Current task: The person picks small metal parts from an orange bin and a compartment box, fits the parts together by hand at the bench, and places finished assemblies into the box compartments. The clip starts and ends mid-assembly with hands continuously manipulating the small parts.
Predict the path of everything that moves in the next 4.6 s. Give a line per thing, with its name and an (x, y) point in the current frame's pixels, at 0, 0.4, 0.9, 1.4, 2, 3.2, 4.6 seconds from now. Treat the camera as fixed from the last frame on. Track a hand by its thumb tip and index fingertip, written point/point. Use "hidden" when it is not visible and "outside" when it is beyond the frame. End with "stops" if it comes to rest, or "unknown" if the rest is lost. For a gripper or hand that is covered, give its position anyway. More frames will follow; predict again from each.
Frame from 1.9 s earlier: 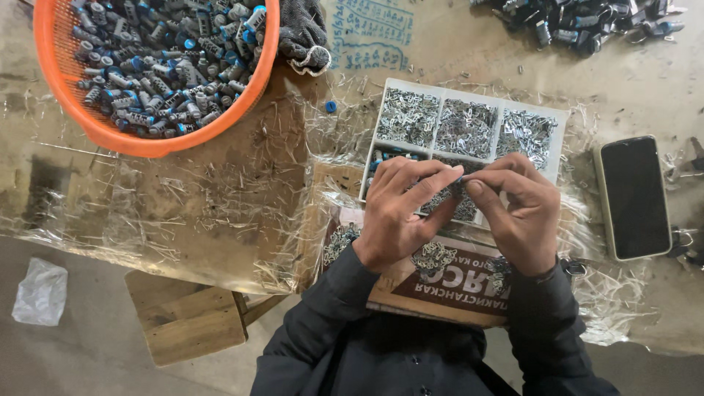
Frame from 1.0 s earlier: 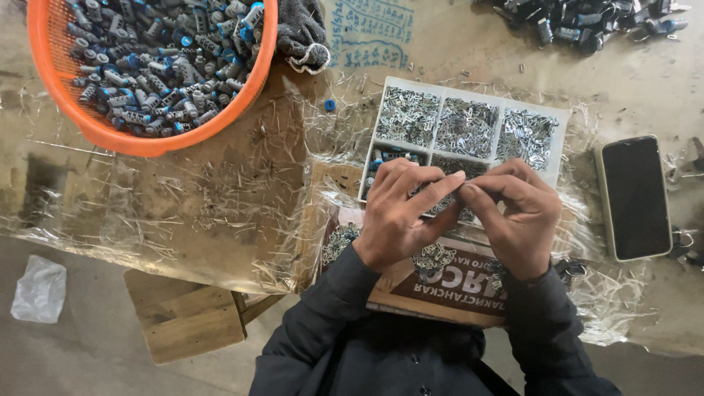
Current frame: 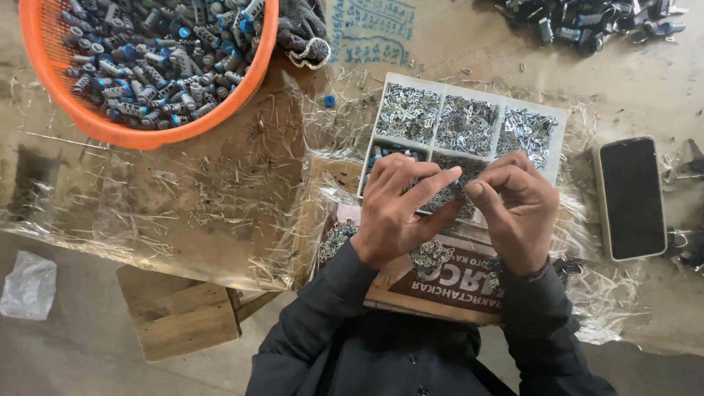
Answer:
right hand: (469, 184)/(475, 189) (470, 169)/(482, 154) (462, 184)/(467, 165) (467, 170)/(477, 169) (461, 191)/(469, 176) (460, 173)/(467, 168) (476, 171)/(481, 182)

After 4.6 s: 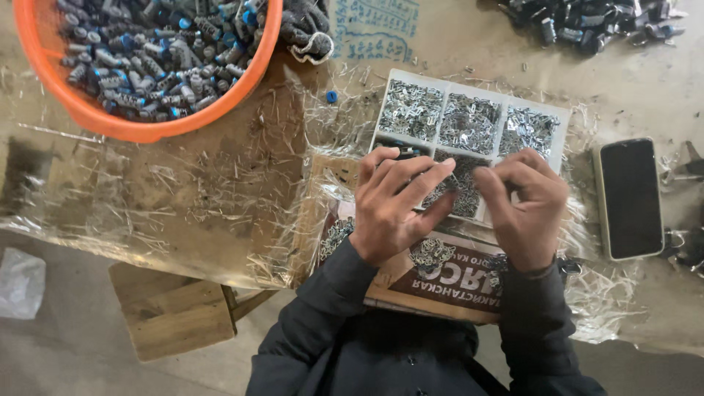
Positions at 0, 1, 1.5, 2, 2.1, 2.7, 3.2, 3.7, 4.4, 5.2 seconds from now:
grey lock cylinder with blue cap: (452, 179) (400, 256) (375, 293) (422, 333) (428, 336) (449, 354) (444, 336) (446, 342) (391, 316) (350, 293)
left hand: (451, 190)/(449, 163) (458, 263)/(472, 236) (382, 311)/(371, 278) (423, 349)/(427, 317) (429, 348)/(435, 319) (438, 371)/(452, 335) (439, 350)/(452, 323) (436, 352)/(449, 329) (393, 331)/(387, 300) (355, 307)/(344, 280)
right hand: (478, 170)/(482, 181) (494, 274)/(493, 260) (463, 335)/(492, 323) (453, 336)/(488, 313) (465, 340)/(475, 329) (438, 385)/(447, 379) (473, 331)/(480, 336) (450, 340)/(458, 338) (401, 320)/(406, 297) (380, 314)/(388, 278)

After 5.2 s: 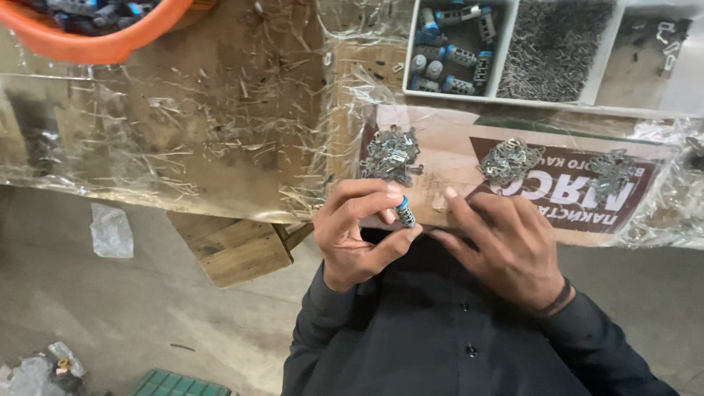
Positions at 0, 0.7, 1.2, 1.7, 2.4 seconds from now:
grey lock cylinder with blue cap: (405, 213) (420, 227) (489, 246) (495, 252) (492, 240)
left hand: (412, 228)/(395, 199) (429, 243)/(413, 209) (489, 261)/(490, 229) (490, 260)/(499, 232) (488, 255)/(494, 222)
right hand: (440, 232)/(449, 191) (478, 258)/(468, 249) (531, 245)/(544, 239) (497, 245)/(508, 236) (531, 255)/(581, 229)

